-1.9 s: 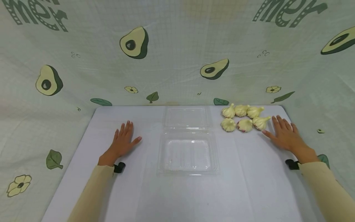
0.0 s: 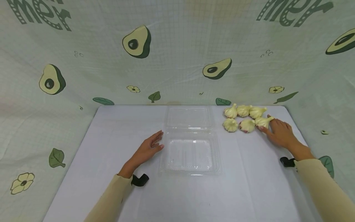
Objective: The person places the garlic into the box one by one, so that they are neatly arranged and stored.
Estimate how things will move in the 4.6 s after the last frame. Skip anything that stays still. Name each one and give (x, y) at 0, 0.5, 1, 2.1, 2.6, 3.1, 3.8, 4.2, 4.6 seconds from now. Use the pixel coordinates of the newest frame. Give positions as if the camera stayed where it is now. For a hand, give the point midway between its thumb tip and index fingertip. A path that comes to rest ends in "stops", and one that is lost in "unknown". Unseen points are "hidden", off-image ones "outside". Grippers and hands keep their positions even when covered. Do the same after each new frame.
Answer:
white garlic bulb: (263, 123) (262, 123) (262, 124) (258, 120) (241, 124) (223, 131) (202, 140) (191, 142) (185, 143)
right hand: (269, 122) (268, 122) (266, 124) (264, 120) (245, 126) (224, 133) (203, 142) (192, 145) (186, 147)

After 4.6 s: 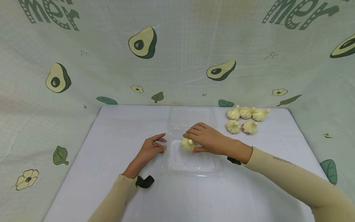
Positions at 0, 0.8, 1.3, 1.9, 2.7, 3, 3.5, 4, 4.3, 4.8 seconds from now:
white garlic bulb: (189, 144) (181, 147) (178, 149) (177, 147) stops
right hand: (189, 147) (182, 151) (180, 151) (178, 149) (191, 138) (210, 133) (241, 128) (258, 128) stops

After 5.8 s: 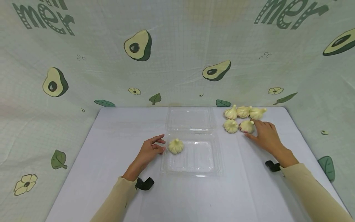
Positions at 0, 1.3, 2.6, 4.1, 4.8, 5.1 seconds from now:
purple-tinged garlic bulb: (247, 126) (247, 127) (244, 127) (208, 140) (197, 143) (194, 145)
right hand: (253, 129) (252, 128) (250, 130) (211, 142) (200, 145) (197, 147)

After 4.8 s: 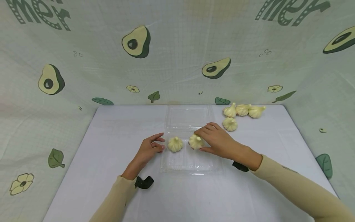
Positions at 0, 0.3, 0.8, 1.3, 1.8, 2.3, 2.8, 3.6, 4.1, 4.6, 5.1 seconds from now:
purple-tinged garlic bulb: (196, 142) (193, 143) (191, 144) (189, 146) (189, 146) (190, 146) (193, 146) stops
right hand: (199, 144) (196, 145) (193, 146) (192, 147) (192, 148) (192, 148) (197, 143) (231, 127) (236, 126) (234, 126) (233, 126)

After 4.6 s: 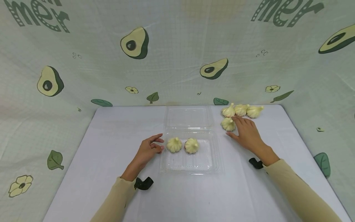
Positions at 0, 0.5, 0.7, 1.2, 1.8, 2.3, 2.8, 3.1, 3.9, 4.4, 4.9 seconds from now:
white garlic bulb: (228, 124) (228, 124) (228, 124) (227, 124) (227, 124) (226, 124) (219, 128) (213, 136) (207, 144) stops
right hand: (233, 126) (232, 126) (232, 125) (231, 124) (231, 125) (230, 125) (223, 130) (216, 138) (208, 147) stops

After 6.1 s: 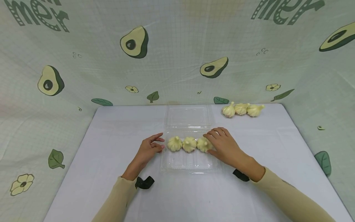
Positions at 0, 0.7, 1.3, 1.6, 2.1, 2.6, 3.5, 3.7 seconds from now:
right hand: (208, 145) (229, 129) (250, 120) (257, 117) (265, 114) (266, 113) (260, 110) (260, 110)

